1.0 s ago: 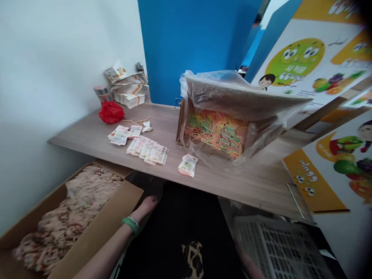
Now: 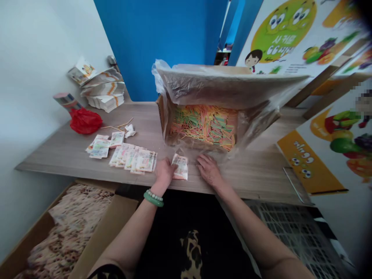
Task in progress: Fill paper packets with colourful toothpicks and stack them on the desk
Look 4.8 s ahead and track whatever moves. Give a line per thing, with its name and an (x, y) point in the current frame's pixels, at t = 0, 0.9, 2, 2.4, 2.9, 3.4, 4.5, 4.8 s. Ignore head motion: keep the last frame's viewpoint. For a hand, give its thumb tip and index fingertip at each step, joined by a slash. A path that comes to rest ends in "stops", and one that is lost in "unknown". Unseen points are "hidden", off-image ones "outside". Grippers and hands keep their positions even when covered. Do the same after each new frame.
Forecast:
printed paper packet: (180, 165) (186, 153) (179, 144) (177, 147) (176, 148) (180, 144) (183, 145) (185, 149)
bunch of colourful toothpicks: hidden hidden hidden hidden (194, 136) (196, 132) (198, 137) (203, 130)
left hand: (176, 165)/(171, 166) (188, 150)/(188, 150) (182, 144)/(180, 141) (182, 147)/(179, 144) (181, 145)/(178, 143) (184, 143)/(181, 141) (185, 143)/(179, 144) (188, 146)/(184, 150)

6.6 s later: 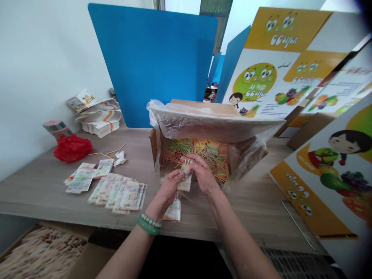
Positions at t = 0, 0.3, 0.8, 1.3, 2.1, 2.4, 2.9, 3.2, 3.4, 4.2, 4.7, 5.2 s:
printed paper packet: (185, 179) (180, 176) (159, 195) (130, 191) (126, 187) (126, 191) stops
printed paper packet: (173, 209) (173, 209) (173, 209) (173, 209) (173, 209) (169, 200) (172, 202) (170, 193) (164, 187) (163, 186) (169, 178) (191, 159)
left hand: (188, 173)/(189, 173) (181, 171)/(181, 171) (162, 191)/(164, 190) (133, 184)/(134, 184) (140, 191)/(135, 180) (158, 204)/(158, 199) (161, 205)/(161, 198) (175, 193)/(174, 190) (171, 187)/(169, 183) (169, 185)/(168, 183) (173, 175)/(174, 172) (187, 159)/(189, 155)
right hand: (188, 163)/(186, 159) (189, 167)/(185, 164) (165, 194)/(166, 196) (177, 199)/(183, 198) (180, 200)/(179, 201) (175, 200)/(178, 200) (185, 201)/(183, 206) (184, 184)/(183, 193) (197, 168)/(196, 165) unknown

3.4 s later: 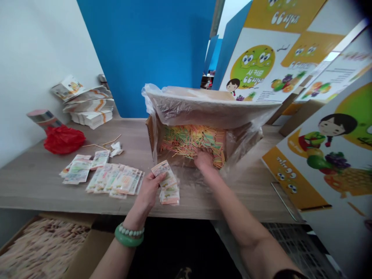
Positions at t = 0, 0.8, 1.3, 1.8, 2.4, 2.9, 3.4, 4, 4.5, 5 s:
printed paper packet: (164, 174) (163, 173) (168, 165) (189, 147) (177, 159) (172, 167) (172, 174) (177, 168) (171, 170) (136, 176)
bunch of colourful toothpicks: hidden hidden (182, 148) (184, 149) (186, 151) (187, 152) (177, 161) (178, 163) hidden hidden
left hand: (171, 173)/(169, 171) (168, 172)/(167, 171) (172, 163)/(173, 161) (185, 148)/(187, 144) (181, 156)/(178, 157) (176, 168)/(176, 167) (178, 171)/(175, 175) (184, 168)/(181, 173) (171, 163)/(175, 160) unknown

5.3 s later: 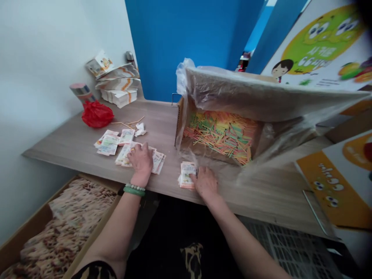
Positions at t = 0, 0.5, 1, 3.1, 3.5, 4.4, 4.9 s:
printed paper packet: (187, 173) (191, 175) (187, 169) (195, 150) (211, 140) (199, 139) (201, 151)
bunch of colourful toothpicks: hidden hidden hidden (207, 135) hidden hidden (220, 136)
left hand: (150, 149)/(148, 146) (176, 166)/(180, 166) (177, 174)/(174, 168) (197, 149)/(197, 148) (210, 136)/(213, 137) (205, 136)/(199, 135) (207, 149)/(205, 149)
right hand: (194, 174)/(198, 173) (205, 172)/(200, 173) (191, 177)/(192, 177) (203, 136)/(202, 137) (201, 135)/(198, 135) (200, 137)/(198, 137) (222, 126)/(222, 126)

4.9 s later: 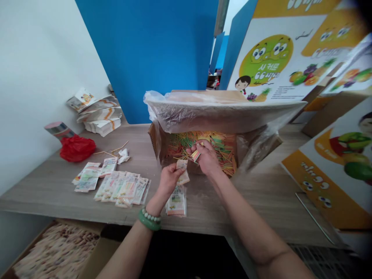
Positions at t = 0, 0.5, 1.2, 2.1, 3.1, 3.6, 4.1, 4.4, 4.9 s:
printed paper packet: (182, 172) (187, 181) (190, 183) (190, 161) (124, 186) (129, 188) stops
bunch of colourful toothpicks: (196, 154) (192, 165) (191, 172) hidden hidden hidden hidden hidden hidden
left hand: (186, 170)/(186, 169) (192, 180)/(188, 183) (195, 179)/(194, 182) (192, 162)/(192, 157) (132, 183)/(129, 177) (171, 197)/(169, 190) (174, 195)/(174, 200) (168, 191)/(171, 188) (179, 207)/(183, 211)
right hand: (196, 145)/(197, 144) (193, 154)/(193, 154) (191, 161)/(190, 164) (194, 164)/(194, 164) (182, 197)/(184, 196) (186, 197)/(184, 200) (182, 200)/(185, 199) (186, 199)/(185, 203) (208, 160)/(201, 157)

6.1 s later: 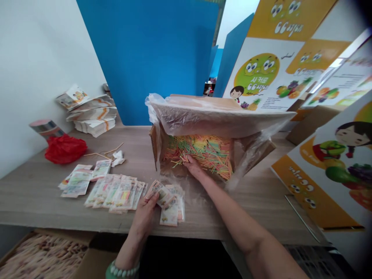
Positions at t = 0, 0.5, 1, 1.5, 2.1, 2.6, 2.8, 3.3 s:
printed paper packet: (161, 195) (177, 170) (177, 155) (176, 168) (177, 175) (178, 178) (179, 175) (181, 177)
bunch of colourful toothpicks: hidden (183, 159) (188, 159) (184, 158) (186, 161) (186, 159) (188, 160) (196, 158)
left hand: (161, 192)/(163, 194) (180, 168)/(181, 164) (180, 153)/(179, 150) (179, 166)/(176, 163) (180, 172)/(179, 172) (181, 175)/(177, 173) (183, 174)/(182, 171) (183, 176)/(181, 180)
right hand: (184, 162)/(182, 159) (181, 164)/(179, 160) (182, 163)/(183, 153) (181, 163)/(181, 151) (183, 162)/(183, 162) (184, 161)/(184, 161) (186, 162)/(185, 163) (196, 148)/(196, 150)

